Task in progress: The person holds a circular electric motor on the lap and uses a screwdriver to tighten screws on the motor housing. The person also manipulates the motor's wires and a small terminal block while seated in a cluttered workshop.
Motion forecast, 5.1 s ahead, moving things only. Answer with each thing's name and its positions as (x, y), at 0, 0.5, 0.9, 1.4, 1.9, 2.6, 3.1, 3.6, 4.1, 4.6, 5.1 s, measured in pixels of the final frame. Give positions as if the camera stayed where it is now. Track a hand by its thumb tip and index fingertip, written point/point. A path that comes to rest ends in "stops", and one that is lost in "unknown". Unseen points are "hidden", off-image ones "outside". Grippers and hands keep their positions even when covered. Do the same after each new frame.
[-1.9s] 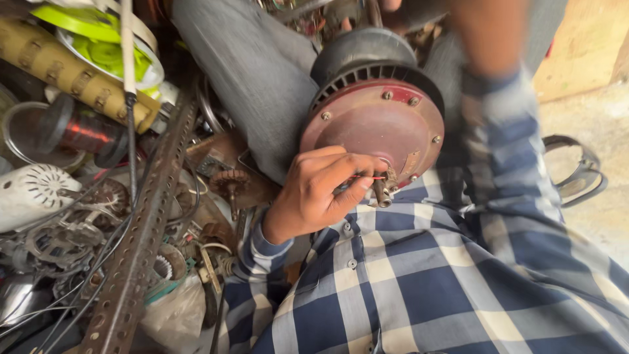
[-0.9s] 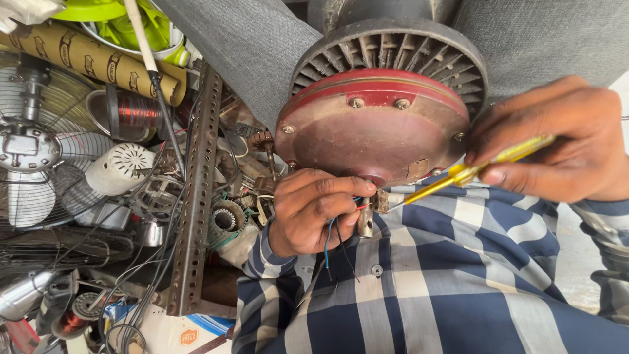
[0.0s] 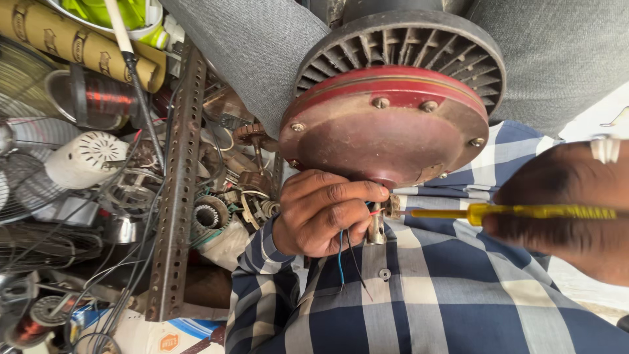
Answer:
red and grey round electric motor: (391, 101) (392, 102) (392, 97) (395, 99) (393, 96) (385, 99) (392, 96) (391, 98) (388, 101) (386, 102) (368, 99)
yellow screwdriver: (496, 213) (499, 219) (496, 209) (497, 210) (486, 196) (470, 212) (491, 204) (470, 211) (445, 211) (478, 207) (534, 235)
left hand: (375, 214)/(362, 212) (374, 209)/(365, 213) (372, 206)/(363, 210) (371, 202)/(362, 212) (381, 208)/(361, 214) (404, 212)/(372, 210) (405, 220)/(374, 211) (408, 221)/(375, 212) (405, 221)/(373, 213) (375, 252)/(365, 210) (349, 240)/(353, 211)
right hand: (503, 247)/(476, 240) (512, 240)/(489, 209) (505, 250)/(481, 201) (487, 245)/(469, 216) (490, 213)/(470, 188) (486, 250)/(459, 227) (481, 237)/(453, 212) (477, 236)/(465, 197) (488, 231)/(449, 200) (479, 242)/(464, 183) (521, 265)/(515, 217)

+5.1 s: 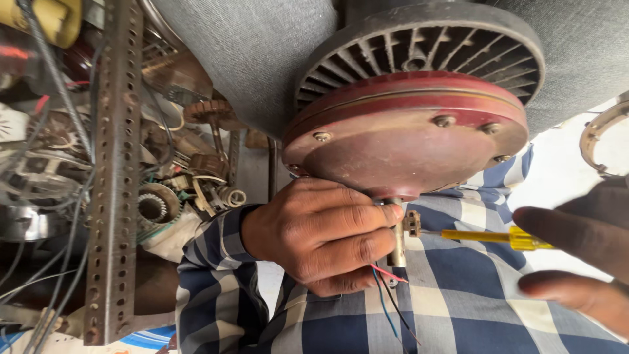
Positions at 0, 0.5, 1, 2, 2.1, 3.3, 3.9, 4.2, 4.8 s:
red and grey round electric motor: (411, 106) (412, 120) (434, 138) (400, 99) (388, 95) (367, 100) (368, 96) stops
yellow screwdriver: (529, 239) (514, 230) (510, 239) (523, 215) (538, 218) (572, 229) (581, 218) (576, 227) (546, 221)
left hand: (387, 273)/(386, 236) (405, 266)/(395, 252) (416, 261)/(415, 239) (373, 223)/(359, 234) (368, 221)/(355, 229) (363, 259)/(370, 218) (375, 246)/(376, 218) stops
right hand: (514, 266)/(513, 222) (519, 259)/(523, 236) (517, 264)/(520, 235) (524, 240)/(509, 217) (547, 246)/(533, 209) (568, 220)/(587, 234) (584, 231)/(589, 212) (587, 238)/(580, 220) (539, 250)/(535, 203)

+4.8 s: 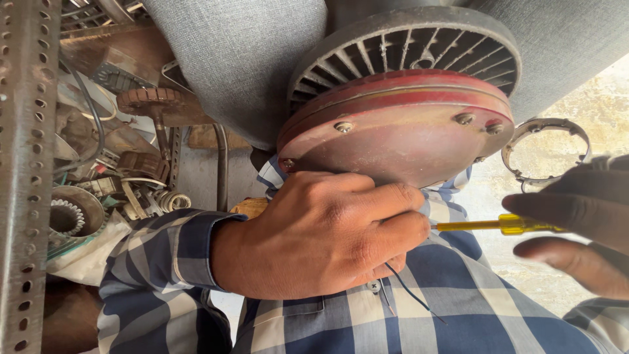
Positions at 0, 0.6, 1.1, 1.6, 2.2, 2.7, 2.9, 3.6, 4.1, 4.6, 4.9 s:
red and grey round electric motor: (399, 102) (403, 102) (405, 101) (397, 106) (391, 106) (409, 119) (433, 138) (421, 140) (418, 138) (424, 142) (423, 144)
yellow screwdriver: (517, 224) (509, 218) (511, 262) (523, 262) (526, 254) (578, 219) (552, 237) (538, 233) (537, 235) (551, 230) (525, 235)
left hand: (405, 257)/(414, 231) (407, 255)/(412, 235) (414, 255)/(411, 238) (406, 263)/(410, 239) (401, 253)/(396, 234) (414, 253)/(411, 247) (426, 262)/(428, 257) (421, 257)/(420, 246) (417, 250)/(420, 242) stops
right hand: (512, 250)/(508, 209) (516, 241)/(519, 207) (431, 254)/(474, 240) (422, 242)/(471, 232) (425, 243)/(472, 229) (579, 239)/(593, 199) (563, 259)/(575, 234) (574, 255)/(563, 247) (571, 260)/(557, 250) (554, 262)/(544, 231) (547, 262)/(526, 242)

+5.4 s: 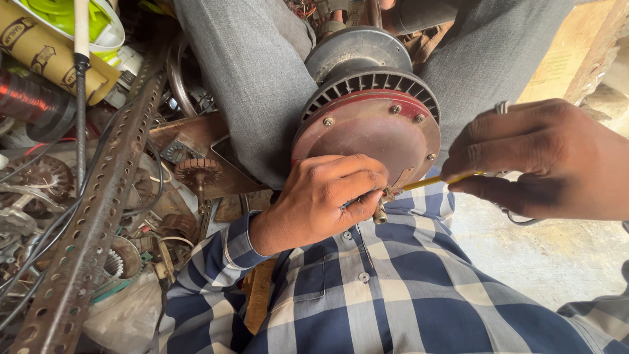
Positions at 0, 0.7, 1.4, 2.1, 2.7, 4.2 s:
red and grey round electric motor: (367, 121) (360, 119) (385, 127) (410, 152) (426, 139) (402, 138)
yellow screwdriver: (449, 176) (454, 191) (451, 187) (479, 168) (468, 182) (433, 179)
left hand: (381, 195)/(381, 187) (380, 200)/(377, 189) (378, 187)/(376, 179) (416, 249)/(399, 278) (403, 186)/(387, 170) (392, 199)/(392, 176)
right hand: (463, 196)/(442, 177) (397, 206)/(432, 201) (402, 202)/(416, 187) (495, 186)/(466, 188) (474, 185)/(468, 170) (438, 188)/(435, 172)

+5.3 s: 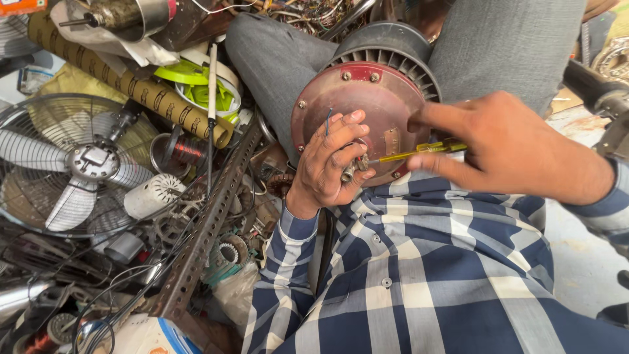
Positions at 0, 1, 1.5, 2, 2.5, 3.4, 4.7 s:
right hand: (421, 165)/(428, 137) (421, 165)/(429, 136) (426, 160)/(431, 128) (435, 155)/(421, 131) (436, 155)/(424, 130) (427, 167)/(433, 141) (431, 155)/(419, 128)

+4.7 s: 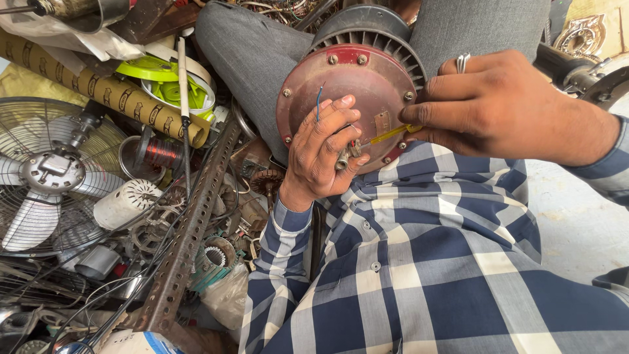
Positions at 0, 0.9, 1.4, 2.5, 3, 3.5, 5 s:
red and grey round electric motor: (349, 96) (350, 95) (351, 96) (350, 96) (351, 93) (354, 94) (321, 142)
yellow screwdriver: (410, 128) (406, 126) (402, 135) (405, 133) (399, 138) (417, 107) (346, 137)
left hand: (370, 153)/(357, 131) (366, 152)/(354, 128) (368, 154)/(352, 131) (370, 154)/(351, 134) (367, 151)/(347, 133) (345, 156)/(337, 125) (290, 173)/(289, 172)
right hand: (421, 140)/(407, 114) (426, 143)/(407, 115) (425, 147)/(406, 126) (412, 148)/(402, 129) (424, 152)/(388, 134) (417, 125)/(415, 117) (346, 155)/(345, 140)

